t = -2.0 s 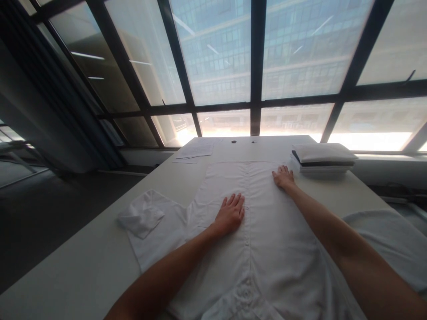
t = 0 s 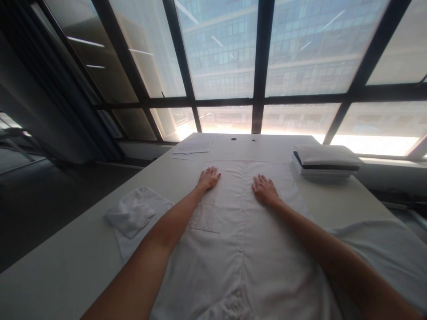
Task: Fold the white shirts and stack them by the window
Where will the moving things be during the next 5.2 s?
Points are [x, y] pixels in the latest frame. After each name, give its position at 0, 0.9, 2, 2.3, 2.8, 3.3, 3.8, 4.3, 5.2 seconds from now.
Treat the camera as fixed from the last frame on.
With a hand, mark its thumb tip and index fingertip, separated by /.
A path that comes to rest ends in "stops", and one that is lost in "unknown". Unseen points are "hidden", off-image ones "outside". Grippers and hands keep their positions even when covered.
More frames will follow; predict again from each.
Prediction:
white long-sleeved shirt: [242, 222] [242, 222] [242, 222] [242, 222] [242, 222] [242, 222] [242, 224] [241, 223] [247, 234]
left hand: [220, 174]/[217, 169] [243, 197]/[243, 187] [235, 204]/[237, 194] stops
right hand: [253, 185]/[255, 177] [253, 185]/[254, 177] [273, 208]/[275, 196] [278, 205]/[284, 194] [251, 209]/[257, 194] [275, 206]/[283, 196] [379, 225]/[383, 216] [426, 247]/[426, 249] [360, 221]/[350, 219]

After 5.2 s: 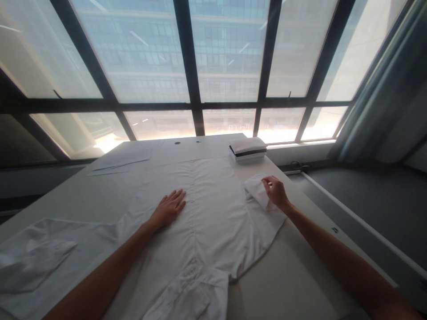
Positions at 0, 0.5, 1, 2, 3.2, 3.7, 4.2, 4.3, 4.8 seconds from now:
left hand: [184, 202]/[185, 193] [184, 202]/[185, 193] [192, 193]/[200, 190] [162, 187]/[164, 181] [157, 192]/[155, 186] [157, 189]/[157, 185] unknown
right hand: [265, 181]/[262, 182] [269, 181]/[269, 178] [227, 198]/[223, 182] [258, 179]/[254, 181] [246, 189]/[241, 189] [244, 193]/[240, 190] [245, 194]/[242, 193] [247, 206]/[245, 206] [257, 241]/[257, 248]

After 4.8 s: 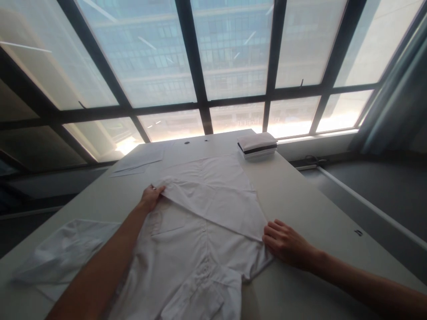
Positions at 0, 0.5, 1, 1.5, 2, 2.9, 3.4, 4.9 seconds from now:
left hand: [167, 187]/[164, 183] [171, 183]/[163, 174] [205, 193]/[207, 185] [205, 193]/[207, 185] [205, 193]/[207, 185] [189, 192]/[189, 183] [184, 188]/[182, 180] [205, 189]/[205, 179]
right hand: [268, 241]/[269, 248] [260, 234]/[257, 235] [256, 199]/[250, 190] [252, 232]/[239, 215] [242, 214]/[232, 203] [235, 206]/[230, 195] [235, 207]/[235, 194] [244, 192]/[241, 183]

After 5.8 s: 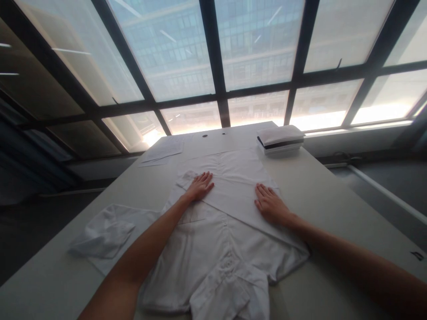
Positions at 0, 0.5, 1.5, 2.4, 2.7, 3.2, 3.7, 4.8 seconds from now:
white long-sleeved shirt: [224, 208] [224, 208] [224, 208] [224, 208] [224, 208] [224, 208] [224, 208] [221, 224]
left hand: [212, 183]/[212, 174] [212, 183]/[212, 174] [212, 183]/[212, 174] [211, 183]/[208, 173] [204, 183]/[200, 176] [205, 183]/[200, 175] [201, 179]/[197, 173] [204, 314]/[221, 295]
right hand: [257, 201]/[255, 188] [266, 227]/[255, 208] [243, 244]/[225, 231] [256, 278]/[234, 262] [251, 262]/[230, 255] [238, 227]/[228, 212] [240, 228]/[230, 214] [270, 304]/[248, 290]

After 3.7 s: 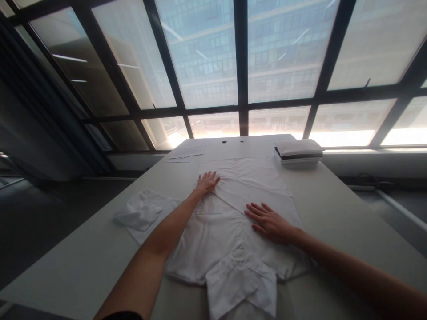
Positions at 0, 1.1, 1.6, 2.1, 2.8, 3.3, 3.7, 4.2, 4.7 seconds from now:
left hand: [220, 179]/[216, 173] [218, 288]/[233, 276] [221, 259]/[219, 263] [218, 251]/[217, 233] [244, 269]/[249, 240] [214, 248]/[223, 233] [239, 245]/[248, 230] [246, 253]/[254, 232] [245, 253]/[251, 228]
right hand: [253, 227]/[244, 213] [277, 296]/[257, 278] [263, 248]/[273, 260] [264, 242]/[261, 230] [241, 266]/[237, 236] [263, 273]/[261, 241] [251, 225]/[245, 210] [245, 254]/[241, 225] [247, 255]/[244, 226]

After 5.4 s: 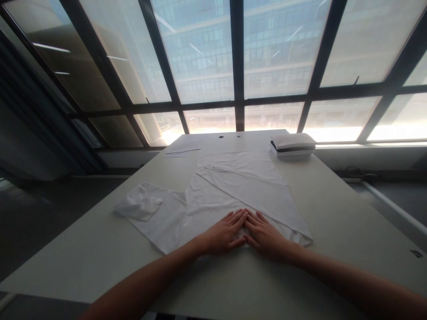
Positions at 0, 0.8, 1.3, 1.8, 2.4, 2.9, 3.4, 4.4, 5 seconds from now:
left hand: [247, 242]/[251, 214] [234, 223]/[237, 205] [235, 228]/[244, 211] [242, 236]/[244, 214] [249, 243]/[258, 224] [249, 247]/[255, 223] [240, 247]/[246, 222] [231, 230]/[234, 212] [236, 234]/[244, 216]
right hand: [246, 238]/[238, 215] [254, 233]/[244, 217] [252, 231]/[248, 234] [248, 237]/[242, 216] [246, 237]/[241, 213] [245, 242]/[242, 214] [243, 243]/[241, 218] [251, 232]/[244, 214] [248, 232]/[239, 215]

